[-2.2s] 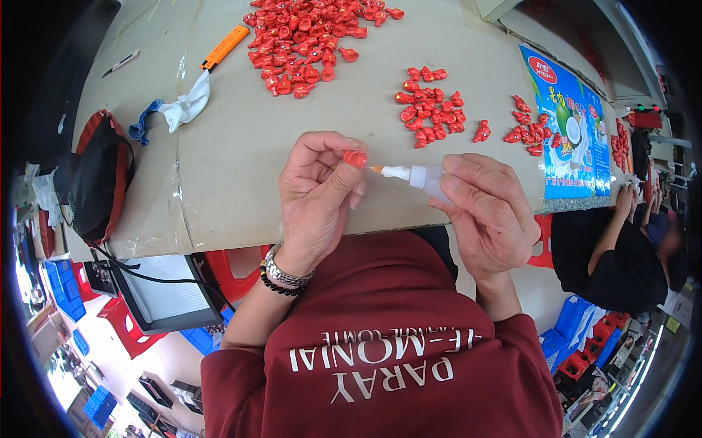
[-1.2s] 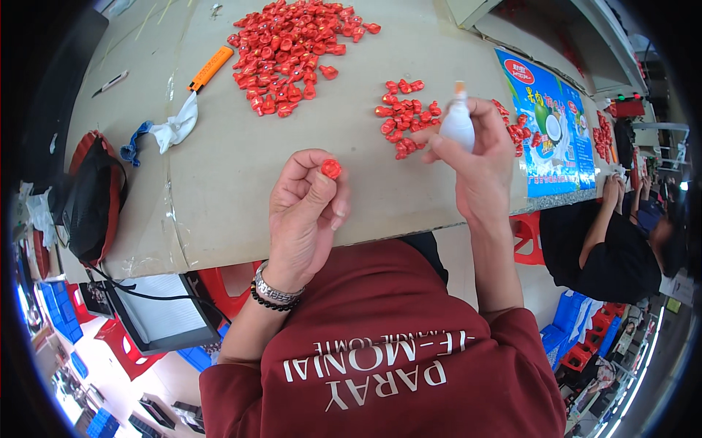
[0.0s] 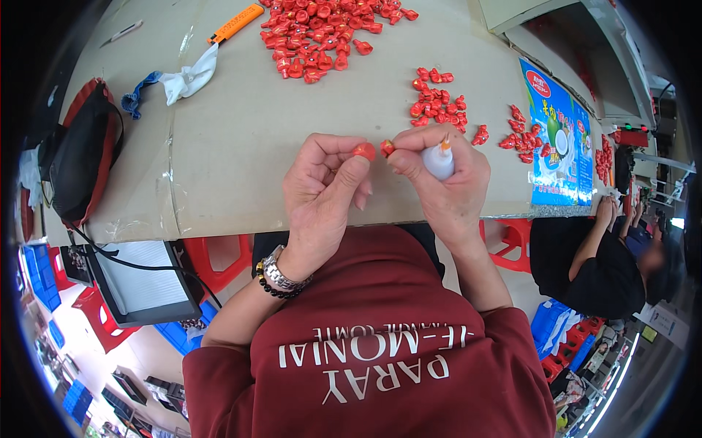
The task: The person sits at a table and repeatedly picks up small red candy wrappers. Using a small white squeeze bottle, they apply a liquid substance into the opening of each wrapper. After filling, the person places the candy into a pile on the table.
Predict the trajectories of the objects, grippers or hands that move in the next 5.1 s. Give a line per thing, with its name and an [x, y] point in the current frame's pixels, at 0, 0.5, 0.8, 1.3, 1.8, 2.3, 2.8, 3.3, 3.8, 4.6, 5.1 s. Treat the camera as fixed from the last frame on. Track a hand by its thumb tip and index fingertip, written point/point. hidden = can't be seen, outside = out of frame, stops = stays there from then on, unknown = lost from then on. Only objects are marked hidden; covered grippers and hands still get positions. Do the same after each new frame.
white squeeze bottle: [439, 160] [437, 159] [441, 157] [436, 159] [427, 160] [426, 157] [430, 170] [423, 171] [429, 173] [426, 189] [443, 179]
red cone-shaped wrapper: [364, 152] [369, 156] [366, 155] [369, 156] [371, 161] [371, 159] [371, 155] [374, 163] [371, 156] [374, 166] [379, 159]
small red rounded piece: [387, 147] [385, 155] [388, 153] [382, 156] [380, 160] [379, 159] [384, 159] [383, 162] [384, 159] [384, 169] [396, 160]
left hand: [361, 157]/[360, 145] [367, 164]/[363, 152] [365, 161]/[361, 153] [367, 162]/[363, 156] [367, 165]/[363, 163] [369, 165]/[362, 160] [365, 154]/[362, 157] [370, 160]/[366, 165] [365, 160]/[363, 154] [365, 171]/[372, 154] [384, 173]/[379, 142]
right hand: [389, 157]/[402, 145] [389, 157]/[400, 149] [395, 152]/[401, 148] [388, 153]/[395, 150] [383, 157]/[392, 156] [382, 155]/[390, 155] [385, 165]/[396, 146] [374, 171]/[386, 157] [382, 168]/[393, 152] [386, 175]/[393, 164] [413, 162]/[417, 153]

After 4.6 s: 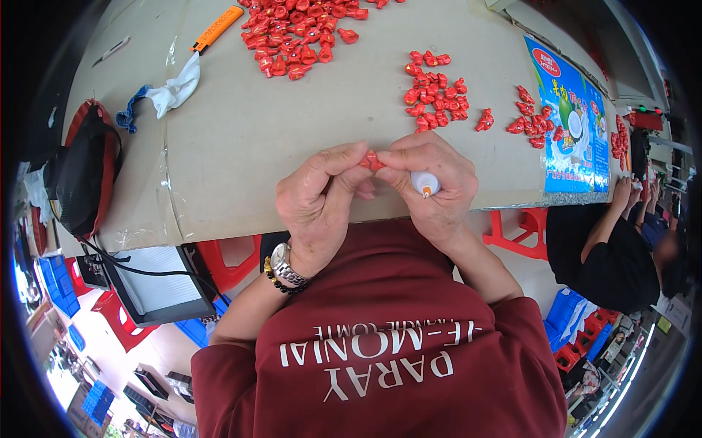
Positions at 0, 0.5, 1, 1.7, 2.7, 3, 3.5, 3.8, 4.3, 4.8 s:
white squeeze bottle: [424, 183] [442, 171] [546, 120] [521, 132] [432, 151] [429, 151] [434, 153] [432, 153] [435, 156] [436, 164]
red cone-shaped wrapper: [367, 161] [371, 153] [511, 105] hidden hidden hidden hidden hidden hidden hidden
small red rounded piece: [377, 163] [390, 153] [520, 107] hidden hidden hidden hidden hidden hidden hidden
red cone-shaped wrapper: [348, 36] [348, 36] [348, 35] [379, 88] [356, 134] stops
left hand: [359, 166]/[363, 149] [378, 167]/[370, 135] [330, 40]/[344, 23] [379, 91]/[378, 89] [342, 134]/[366, 130] [343, 134]/[367, 135] [348, 137]/[363, 131] [351, 139]/[363, 132] [354, 140]/[359, 125] [355, 139]/[356, 122]
right hand: [381, 169]/[386, 158] [409, 154]/[412, 145] [524, 111]/[528, 107] [505, 134]/[526, 95] [437, 163]/[445, 144] [437, 163]/[443, 142] [436, 167]/[448, 146] [434, 166]/[445, 147] [435, 170]/[449, 151] [437, 177]/[451, 159]

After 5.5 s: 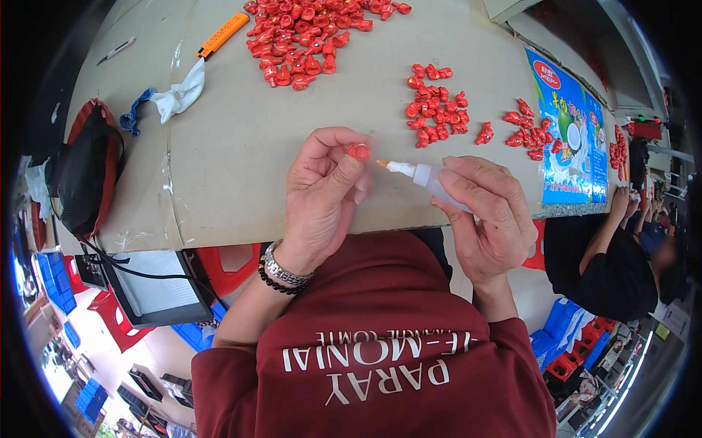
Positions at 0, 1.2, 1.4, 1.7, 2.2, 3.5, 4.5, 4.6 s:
white squeeze bottle: [435, 181] [482, 115] [462, 101] [428, 102] [423, 89] [425, 155] [420, 163] [419, 164]
red cone-shaped wrapper: [358, 151] [342, 151] [345, 166] [355, 186] [350, 176] [347, 151] [363, 167] [363, 167]
small red rounded piece: hidden hidden hidden hidden hidden [363, 149] [372, 167] [371, 167]
left hand: [357, 151]/[359, 136] [331, 155]/[346, 143] [334, 170]/[348, 158] [344, 184]/[356, 177] [339, 178]/[352, 168] [342, 157]/[345, 147] [360, 174]/[357, 168] [360, 174]/[357, 168]
right hand: [433, 194]/[448, 177] [450, 117]/[468, 96] [433, 107]/[439, 95] [429, 105]/[424, 97] [417, 96]/[419, 88] [381, 155]/[383, 143] [381, 174]/[386, 170] [380, 174]/[385, 170]

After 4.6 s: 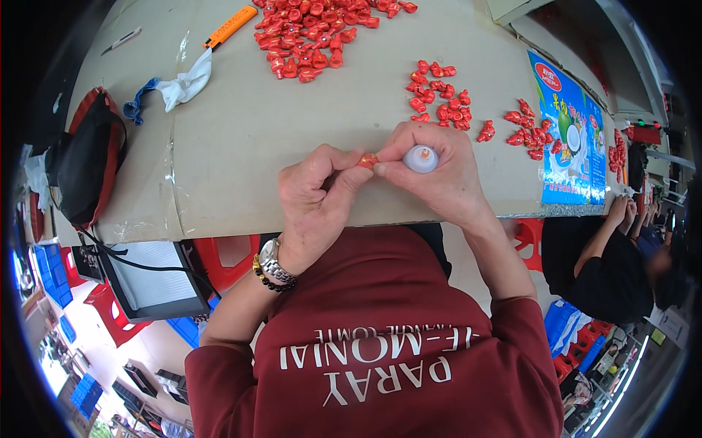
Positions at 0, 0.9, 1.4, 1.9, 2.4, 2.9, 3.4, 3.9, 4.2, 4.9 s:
white squeeze bottle: [421, 159] [387, 169] [383, 166] [426, 169] [424, 182] [437, 177] [540, 123] [551, 129] [524, 129] [476, 145]
red cone-shaped wrapper: [366, 161] [340, 167] [338, 166] [368, 152] [370, 162] [378, 154] [514, 103] stops
small red rounded piece: [374, 161] [360, 164] [359, 164] [379, 158] [380, 165] [390, 156] [516, 104] hidden hidden hidden
red cone-shaped wrapper: [336, 59] [336, 59] [336, 59] [336, 59] [336, 59] [336, 59] [336, 59] [349, 35] [367, 72] [368, 145]
left hand: [363, 167]/[360, 162] [340, 169]/[340, 162] [342, 169]/[340, 158] [359, 158]/[358, 156] [364, 165]/[363, 162] [378, 168]/[371, 144] [315, 68]/[334, 58] [333, 61]/[337, 50] [373, 83]/[361, 68] [341, 135]/[360, 133]
right hand: [383, 168]/[388, 164] [364, 175]/[375, 166] [362, 172]/[371, 163] [383, 172]/[386, 154] [380, 173]/[386, 162] [398, 164]/[400, 152] [519, 110]/[521, 104] [526, 117]/[535, 99] [506, 134]/[523, 106] [457, 159]/[491, 132]

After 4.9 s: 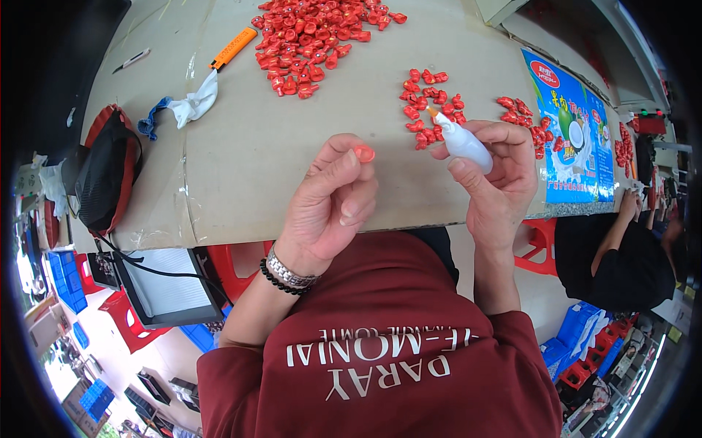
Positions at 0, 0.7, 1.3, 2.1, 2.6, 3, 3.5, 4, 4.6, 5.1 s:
white squeeze bottle: [467, 147] [481, 179] [444, 180] [448, 184] [443, 184] [444, 184] [445, 184] [443, 186] [455, 187] [454, 181]
left hand: [338, 145]/[356, 142] [337, 146]/[370, 147] [352, 156]/[374, 154] [352, 155]/[371, 155] [356, 152]/[380, 160] [357, 155]/[380, 158] [357, 153]/[380, 156] [357, 153]/[381, 158] [358, 154]/[363, 144] [356, 153]/[370, 148]
right hand: [450, 162]/[482, 132] [472, 199]/[502, 167] [427, 202]/[453, 176] [432, 204]/[457, 181] [428, 205]/[452, 184] [426, 206]/[451, 183] [428, 205]/[454, 182] [425, 207]/[450, 185] [438, 204]/[468, 184] [437, 199]/[467, 177]

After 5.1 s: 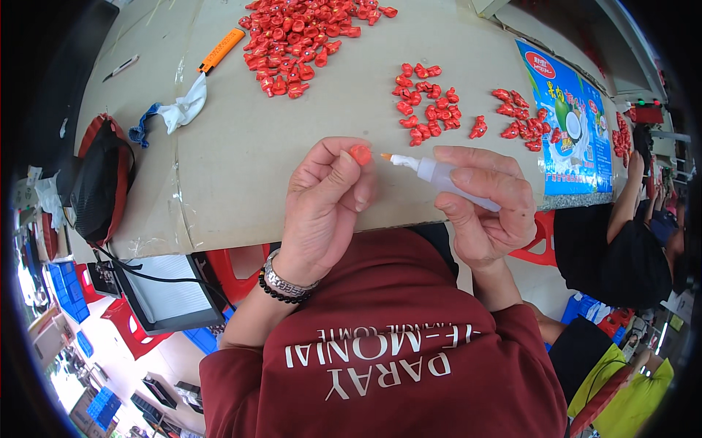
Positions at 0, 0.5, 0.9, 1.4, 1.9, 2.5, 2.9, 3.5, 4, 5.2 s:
white squeeze bottle: [450, 178] [451, 175] [442, 173] [482, 146] [488, 121] [391, 129] [381, 138] [401, 151] [422, 152] [419, 148]
red cone-shaped wrapper: [360, 154] [359, 154] [360, 156] [354, 151] [344, 150] [324, 165] [309, 161] [322, 162] [335, 163] [338, 158]
small red rounded piece: hidden hidden hidden hidden hidden hidden hidden [360, 146] [371, 147] [377, 140]
left hand: [348, 153]/[363, 147] [347, 151]/[362, 153] [346, 153]/[362, 154] [342, 151]/[353, 144] [334, 149]/[346, 143] [311, 168]/[324, 158] [298, 162]/[313, 157] [315, 161]/[327, 161] [326, 162]/[337, 158] [331, 156]/[340, 157]
right hand: [433, 198]/[463, 175] [433, 190]/[463, 166] [426, 190]/[452, 166] [474, 159]/[492, 126] [449, 120]/[458, 104] [410, 124]/[407, 121] [364, 145]/[373, 134] [371, 159]/[381, 145] [383, 154]/[384, 146] [388, 152]/[391, 144]

